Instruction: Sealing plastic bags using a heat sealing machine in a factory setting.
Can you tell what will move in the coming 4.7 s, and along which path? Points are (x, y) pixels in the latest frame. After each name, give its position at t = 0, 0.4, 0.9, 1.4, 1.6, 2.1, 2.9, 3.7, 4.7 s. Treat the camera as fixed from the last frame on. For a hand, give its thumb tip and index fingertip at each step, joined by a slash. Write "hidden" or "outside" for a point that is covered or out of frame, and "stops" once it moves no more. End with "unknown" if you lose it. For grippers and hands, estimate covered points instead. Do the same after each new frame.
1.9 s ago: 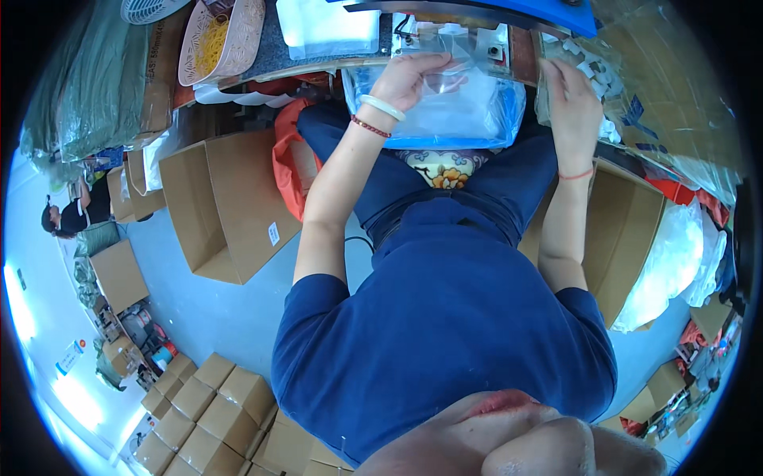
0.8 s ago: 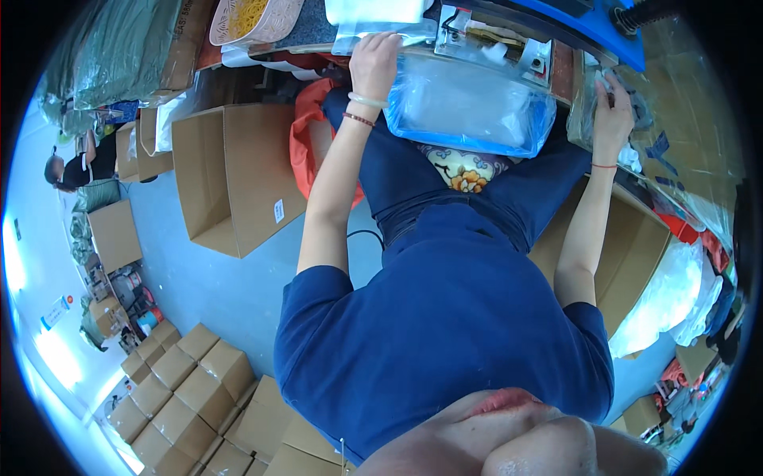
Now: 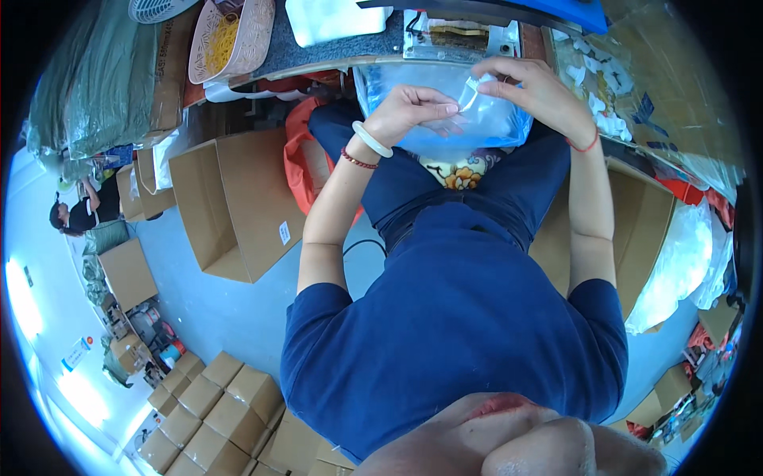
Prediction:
clear plastic pouch: (453, 123) (464, 66) (458, 68) (313, 128) (314, 104) hidden hidden hidden hidden
stack of clear plastic pouches: hidden hidden hidden hidden hidden hidden hidden outside (381, 83)
white plastic spout: hidden (574, 71) (535, 104) hidden hidden hidden hidden hidden (488, 107)
left hand: (454, 114)/(463, 111) (451, 54)/(458, 54) (452, 70)/(459, 71) (302, 129)/(303, 125) (297, 100)/(301, 93) (321, 118)/(319, 114) outside outside (395, 101)/(396, 82)
right hand: (484, 89)/(480, 74) (575, 74)/(578, 61) (533, 115)/(533, 100) (498, 121)/(494, 117) (493, 113)/(491, 108) (444, 114)/(445, 114) (446, 129)/(447, 122) (449, 125)/(449, 117) (484, 112)/(484, 101)

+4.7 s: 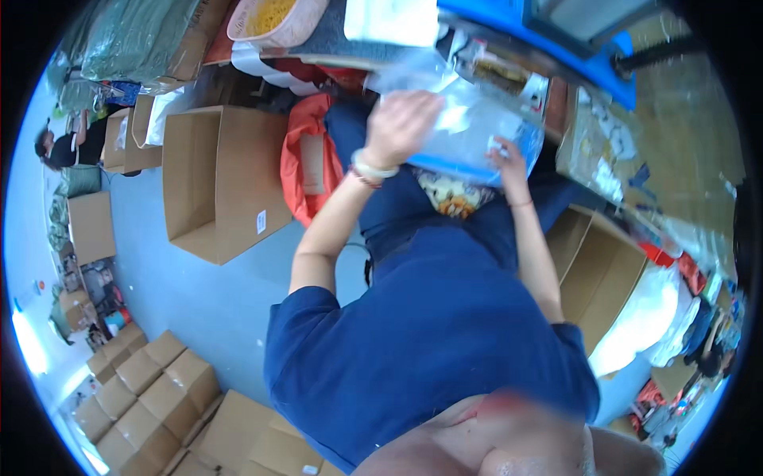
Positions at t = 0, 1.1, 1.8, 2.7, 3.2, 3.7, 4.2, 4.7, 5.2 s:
stack of clear plastic pouches: (427, 95) (401, 26) (415, 36) stops
clear plastic pouch: hidden hidden hidden (477, 131) (487, 154) (505, 106) (494, 100) (494, 100) hidden
clear plastic pouch: hidden hidden hidden hidden hidden hidden hidden (429, 79) (485, 142)
white plastic spout: (496, 145) (433, 38) (481, 144) (520, 139) (520, 140) (510, 70) (509, 71) (509, 72) hidden
white plastic spout: hidden hidden (488, 162) hidden hidden (569, 145) (569, 137) (526, 143) (516, 118)
left hand: (425, 117)/(433, 99) (378, 15)/(359, 7) (419, 25)/outside (456, 121)/(456, 114) (475, 148)/(476, 143) (484, 94)/(492, 96) (425, 41)/(419, 37) (415, 85)/(417, 76) (473, 134)/(474, 131)
right hand: (492, 149)/(494, 138) (419, 35)/(423, 32) (488, 145)/(479, 134) (516, 150)/(518, 135) (520, 140)/(519, 123) (575, 138)/(565, 120) (579, 136)/(570, 121) (534, 145)/(530, 133) (516, 122)/(519, 108)

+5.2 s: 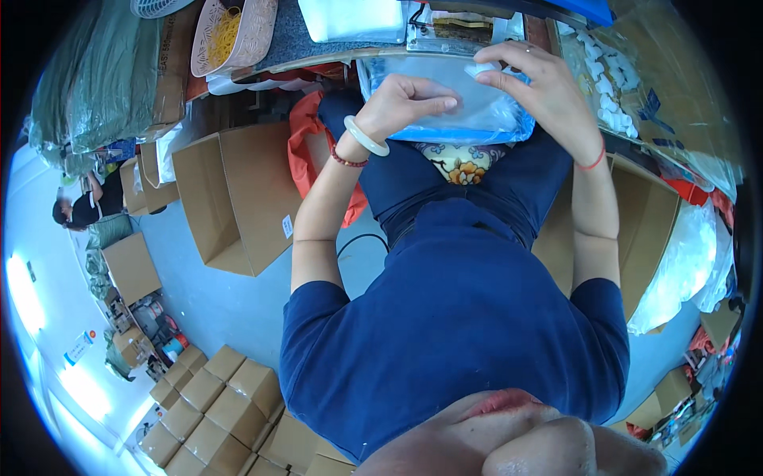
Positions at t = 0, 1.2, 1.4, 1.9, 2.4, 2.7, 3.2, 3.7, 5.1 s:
clear plastic pouch: (459, 105) (464, 57) hidden hidden hidden hidden hidden hidden hidden
clear plastic pouch: hidden (394, 55) (439, 82) (457, 115) (467, 55) (467, 55) hidden hidden hidden
clear plastic pouch: hidden hidden hidden hidden hidden (354, 47) (440, 84) (470, 68) hidden
white plastic spout: hidden (527, 81) (488, 67) (482, 67) hidden hidden hidden hidden hidden
white plastic spout: hidden hidden hidden hidden (584, 52) (599, 71) (470, 55) (470, 24) hidden
left hand: (448, 98)/(451, 95) (382, 64)/(379, 54) (420, 84)/(417, 76) (456, 108)/(462, 108) (420, 42)/(419, 42) (374, 55)/(373, 45) (422, 83)/(421, 75) (453, 56)/(465, 57) (438, 89)/(435, 81)
right hand: (484, 74)/(485, 58) (522, 83)/(523, 58) (490, 84)/(490, 63) (479, 78)/(481, 64) (574, 50)/(584, 43) (582, 60)/(597, 61) (479, 74)/(476, 52) (562, 55)/(562, 38) (487, 76)/(486, 51)

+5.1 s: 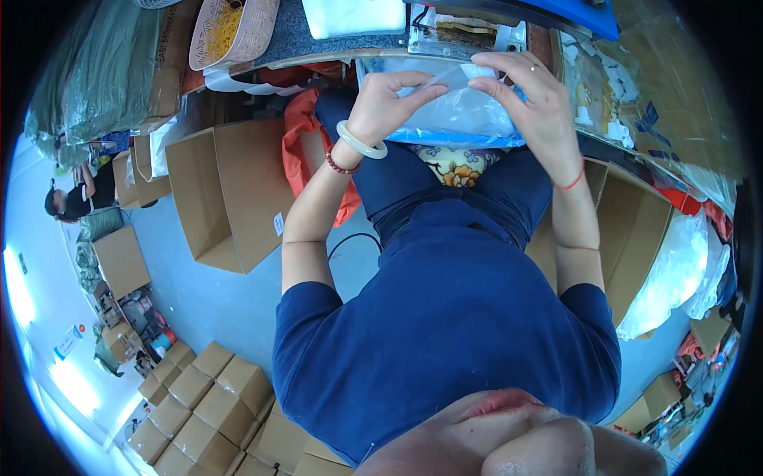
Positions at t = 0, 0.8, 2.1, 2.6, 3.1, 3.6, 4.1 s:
clear plastic pouch: (451, 93) (465, 63) hidden hidden hidden hidden hidden
clear plastic pouch: hidden hidden hidden (363, 46) (444, 75) (468, 85) (468, 64)
white plastic spout: hidden hidden hidden (577, 68) (494, 70) (482, 44) hidden
left hand: (439, 93)/(436, 85) (407, 39)/(395, 22) (454, 48)/(464, 47) (383, 55)/(382, 38) (418, 79)/(416, 72) (454, 84)/(464, 84) (394, 26)/(394, 20)
right hand: (490, 83)/(491, 58) (577, 57)/(583, 49) (565, 47)/(566, 39) (576, 67)/(578, 57) (494, 87)/(493, 67) (513, 64)/(511, 43) (572, 64)/(574, 55)

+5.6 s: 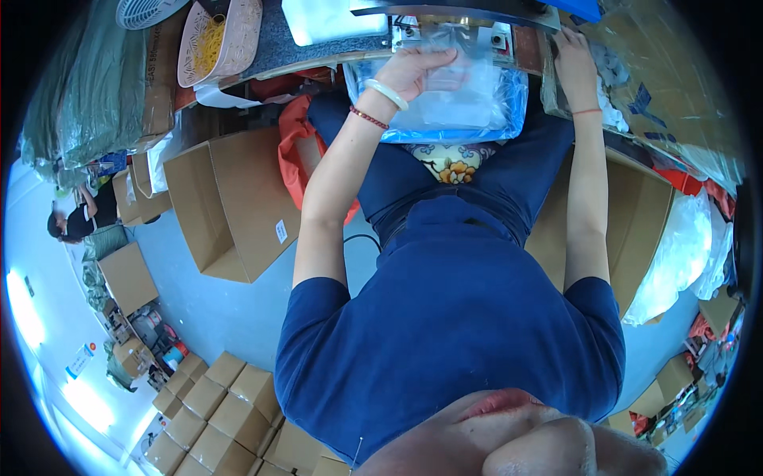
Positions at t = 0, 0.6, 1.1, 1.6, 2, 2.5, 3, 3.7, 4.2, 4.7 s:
clear plastic pouch: hidden (361, 51) (445, 103) (457, 60) (453, 61) hidden hidden hidden hidden hidden
clear plastic pouch: hidden hidden hidden hidden (341, 46) (418, 65) (450, 110) (450, 59) (450, 59) hidden
clear plastic pouch: hidden hidden hidden hidden hidden hidden hidden hidden (347, 48) (444, 82)
white plastic spout: hidden (498, 81) (472, 82) hidden hidden hidden hidden hidden hidden hidden
white plastic spout: hidden hidden hidden hidden (571, 99) (514, 82) (474, 71) (462, 42) (453, 22) hidden
left hand: (448, 55)/(459, 58) (360, 64)/(357, 58) (437, 101)/(440, 94) (434, 53)/(439, 51) (372, 55)/(366, 37) (389, 73)/(385, 62) (443, 100)/(449, 98) (367, 26)/(353, 14) (359, 53)/(362, 44) (424, 85)/(420, 78)
right hand: (557, 36)/(554, 23) (510, 84)/(509, 65) (476, 82)/(472, 61) (570, 70)/(571, 64) (566, 101)/(566, 90) (521, 85)/(520, 68) (477, 74)/(475, 57) (580, 62)/(583, 50) (574, 64)/(577, 56) (499, 77)/(495, 56)

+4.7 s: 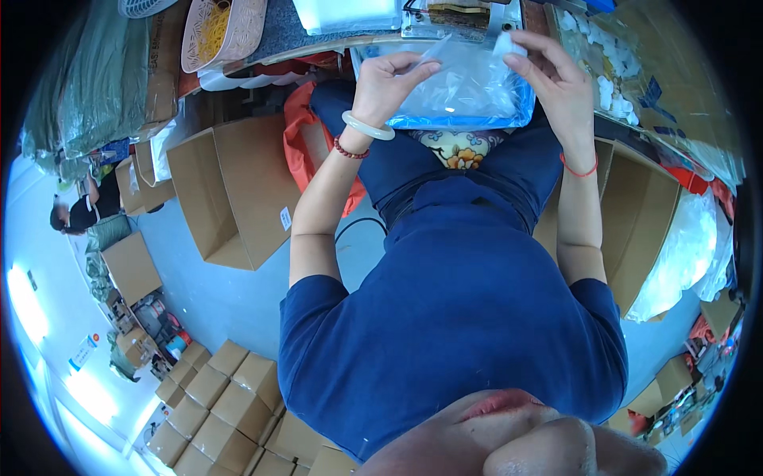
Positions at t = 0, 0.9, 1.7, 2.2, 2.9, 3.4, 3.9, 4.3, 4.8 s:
clear plastic pouch: (455, 65) (471, 51) (462, 31) hidden hidden hidden hidden hidden hidden
clear plastic pouch: hidden hidden (436, 61) (468, 54) (462, 46) hidden hidden hidden hidden
clear plastic pouch: hidden hidden hidden hidden (346, 31) (450, 71) (469, 44) (459, 35) (459, 35)
white plastic spout: (509, 46) hidden (463, 6) hidden hidden hidden hidden hidden hidden
white plastic spout: hidden hidden (478, 37) (469, 9) hidden hidden hidden hidden hidden
white plastic spout: hidden hidden hidden hidden (599, 46) (483, 43) (476, 29) (470, 18) (463, 6)
white plastic spout: hidden hidden hidden hidden hidden hidden hidden (590, 37) (493, 43)
left hand: (434, 69)/(430, 63) (456, 40)/(465, 41) (420, 65)/(415, 58) (456, 44)/(468, 47) (364, 42)/(362, 34) (437, 74)/(435, 68) (460, 41)/(470, 42) (377, 21)/outside (411, 60)/(405, 51)
right hand: (511, 62)/(508, 42) (567, 25)/(566, 11) (484, 59)/(482, 39) (551, 32)/(552, 19) (591, 49)/(598, 48) (503, 60)/(500, 35) (559, 34)/(562, 19) (584, 39)/(593, 28) (492, 60)/(490, 42)

